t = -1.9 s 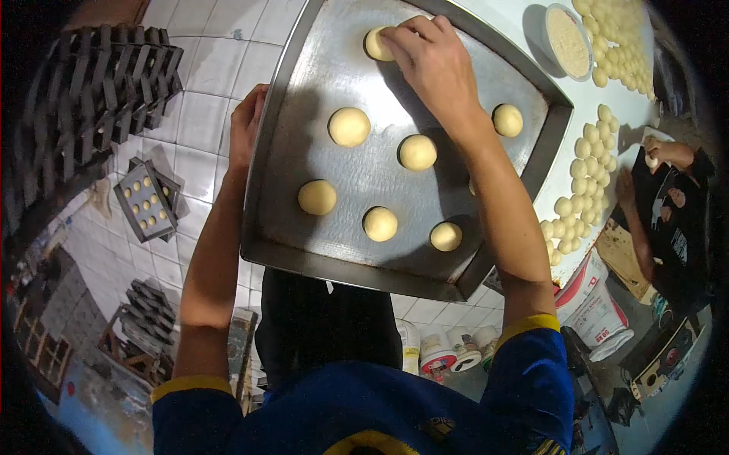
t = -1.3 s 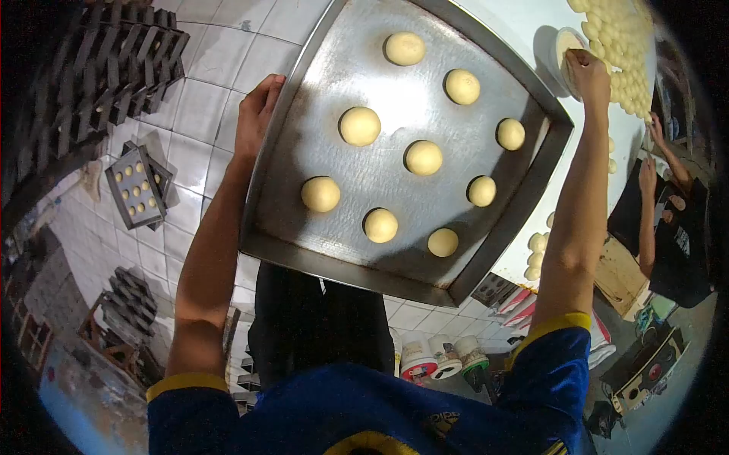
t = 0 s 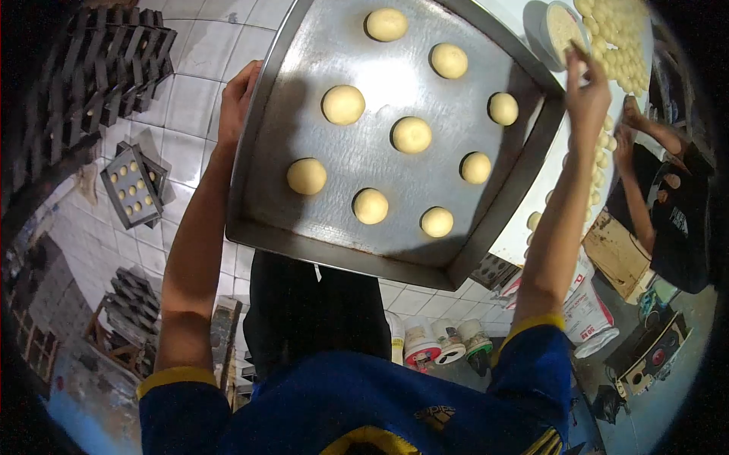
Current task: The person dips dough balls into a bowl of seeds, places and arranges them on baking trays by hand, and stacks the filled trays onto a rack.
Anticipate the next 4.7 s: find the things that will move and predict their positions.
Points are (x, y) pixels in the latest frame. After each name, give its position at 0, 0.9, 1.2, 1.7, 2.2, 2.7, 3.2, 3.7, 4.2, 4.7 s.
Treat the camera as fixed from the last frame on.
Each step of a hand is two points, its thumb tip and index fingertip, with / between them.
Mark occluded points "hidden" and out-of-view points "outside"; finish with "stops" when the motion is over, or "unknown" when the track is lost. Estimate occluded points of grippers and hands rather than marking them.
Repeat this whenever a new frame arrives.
metal baking tray with nine dough balls: (390, 134) (377, 136) (379, 136) (392, 130) (388, 135) (404, 138) (409, 137) (378, 147) (361, 171) (374, 156)
left hand: (261, 66)/(276, 82) (259, 66)/(266, 89) (258, 66)/(266, 88) (259, 65)/(274, 85) (259, 66)/(272, 85) (257, 72)/(276, 79) (261, 70)/(279, 78) (259, 70)/(269, 70) (249, 79)/(259, 83) (256, 74)/(262, 74)
right hand: (570, 54)/(573, 48) (345, 102)/(342, 88) (355, 130)/(351, 101) (558, 22)/(565, 22) (564, 121)/(557, 110) (475, 190)/(483, 166) (575, 43)/(579, 48) (586, 66)/(587, 52) (300, 198)/(286, 188) (506, 67)/(512, 42)

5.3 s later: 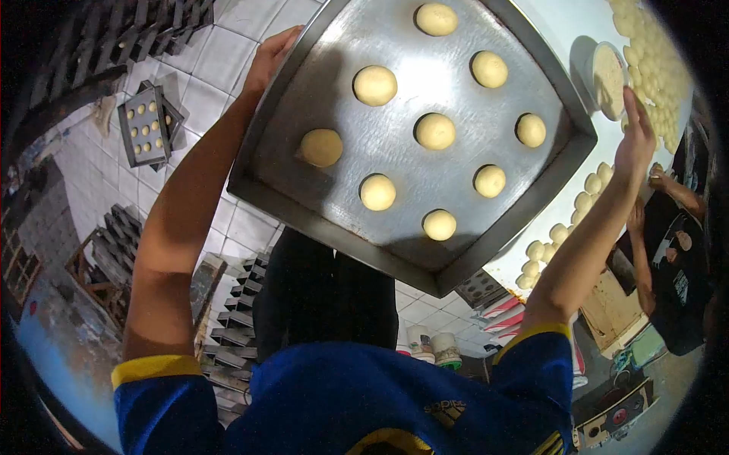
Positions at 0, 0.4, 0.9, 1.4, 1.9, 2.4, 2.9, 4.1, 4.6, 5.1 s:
metal baking tray with nine dough balls: (417, 134) (410, 139) (410, 139) (413, 142) (419, 145) (428, 148) (431, 131) hidden hidden hidden
left hand: (301, 33)/(319, 40) (304, 37)/(317, 41) (306, 37)/(316, 38) (310, 37)/(325, 38) (299, 38)/(311, 34) (206, 144)/(231, 127) (250, 179)/(251, 136) unknown
right hand: (620, 95)/(624, 87) (387, 209)/(384, 197) (506, 152)/(522, 127) (607, 70)/(614, 68) (481, 236)/(484, 230) (420, 263)/(445, 239) (442, 293)/(461, 269) unknown

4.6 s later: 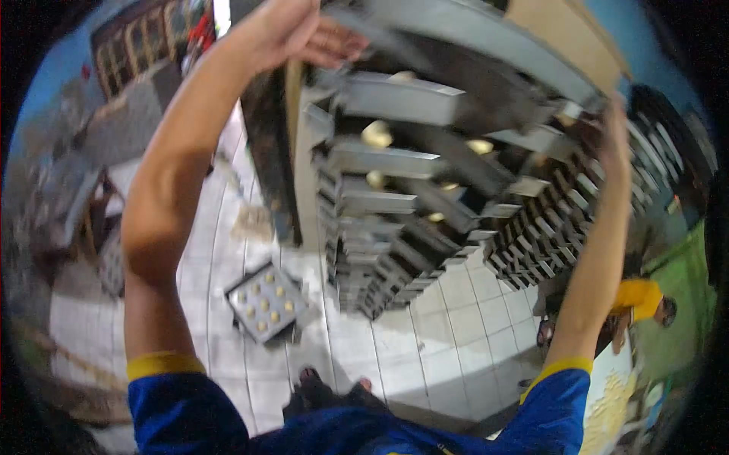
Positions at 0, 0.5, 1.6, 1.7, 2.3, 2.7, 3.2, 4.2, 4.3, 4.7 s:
metal baking tray with nine dough balls: (265, 304) (265, 304) (260, 356) (267, 376) (434, 452) outside outside outside stops
left hand: outside/(349, 8) (237, 306)/(235, 308) (226, 394)/(228, 388) (226, 420)/(228, 414) outside/(414, 448) outside (428, 449)/(421, 448) (425, 450)/(418, 449) stops
right hand: (612, 92)/(603, 99) (372, 397)/(382, 396) (359, 451)/(353, 450) outside outside outside outside outside outside outside

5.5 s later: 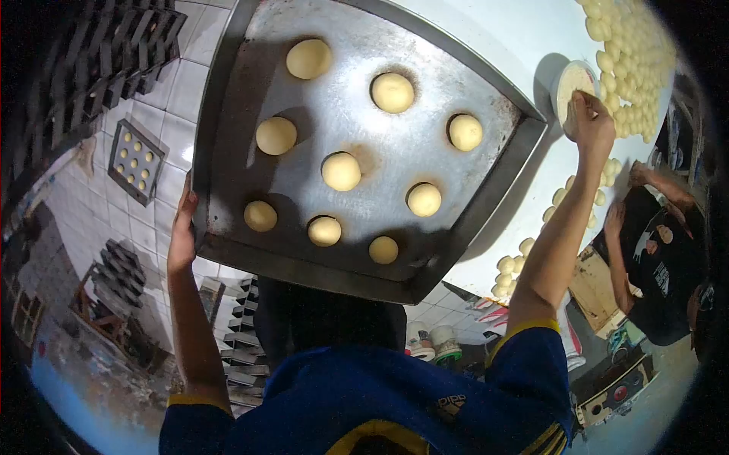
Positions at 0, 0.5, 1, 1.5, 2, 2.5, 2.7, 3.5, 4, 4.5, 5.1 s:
metal baking tray with nine dough balls: (351, 157) (333, 169) (321, 182) (321, 181) (303, 190) (301, 189) (301, 190) (296, 193) (300, 195) (319, 187) (333, 179)
left hand: (188, 194)/(197, 176) (192, 196)/(200, 167) (195, 198)/(198, 166) (197, 201)/(197, 164) (197, 209)/(198, 167) (200, 207)/(198, 165) (200, 208)/(197, 166) (201, 207)/(198, 166) (203, 208)/(199, 166) (204, 205)/(198, 166) (204, 200)/(196, 168)
right hand: (583, 94)/(590, 94) (436, 140)/(433, 134) (453, 156)/(450, 136) (570, 94)/(576, 91) (286, 75)/(287, 56) (577, 77)/(589, 81) (573, 88)/(581, 88) (282, 177)/(263, 151) (569, 107)/(578, 110) (513, 198)/(517, 184) (416, 230)/(440, 203)

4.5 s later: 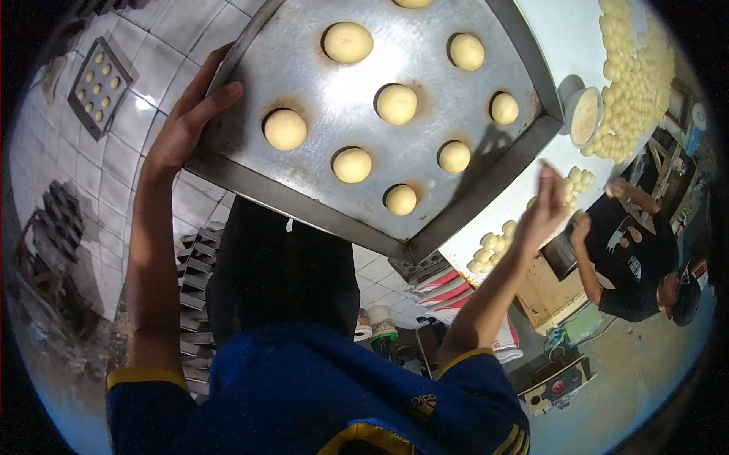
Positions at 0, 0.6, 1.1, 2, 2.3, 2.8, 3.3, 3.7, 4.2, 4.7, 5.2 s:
metal baking tray with nine dough balls: (387, 107) (389, 106) (387, 108) (345, 122) (342, 125) (354, 123) (357, 123) (361, 121) (368, 119) (375, 114) (378, 113)
right hand: (545, 170)/(546, 160) (452, 181)/(483, 159) (582, 108)/(587, 109) (296, 170)/(273, 142) (538, 101)/(550, 89) (584, 120)/(588, 125) (365, 178)/(361, 167) (375, 205)/(378, 168) (578, 121)/(581, 120) (514, 188)/(513, 180) (399, 218)/(404, 201)

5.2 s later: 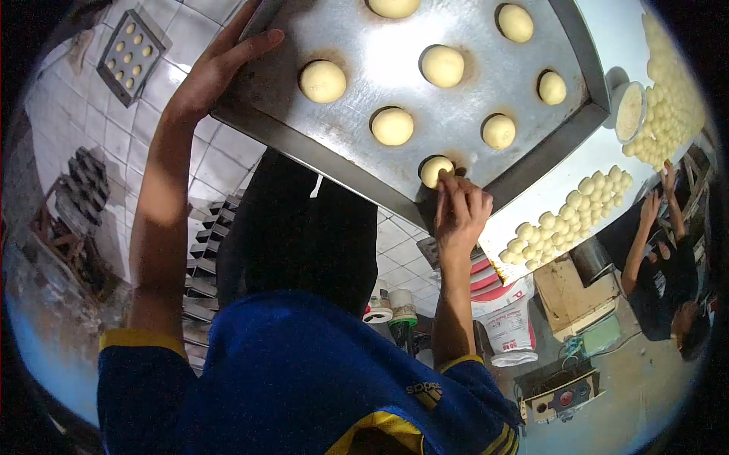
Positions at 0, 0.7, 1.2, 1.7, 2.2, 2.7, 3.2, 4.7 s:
metal baking tray with nine dough balls: (426, 73) (449, 73) hidden hidden hidden hidden hidden hidden
metal baking tray with nine dough balls: (129, 57) (129, 57) (129, 57) (129, 57) (129, 57) (129, 57) (129, 57) (80, 83)
left hand: (271, 33)/(261, 4) (223, 102)/(243, 24) unknown
right hand: (440, 189)/(448, 171) (455, 234)/(467, 212) (572, 373)/(613, 308) unknown

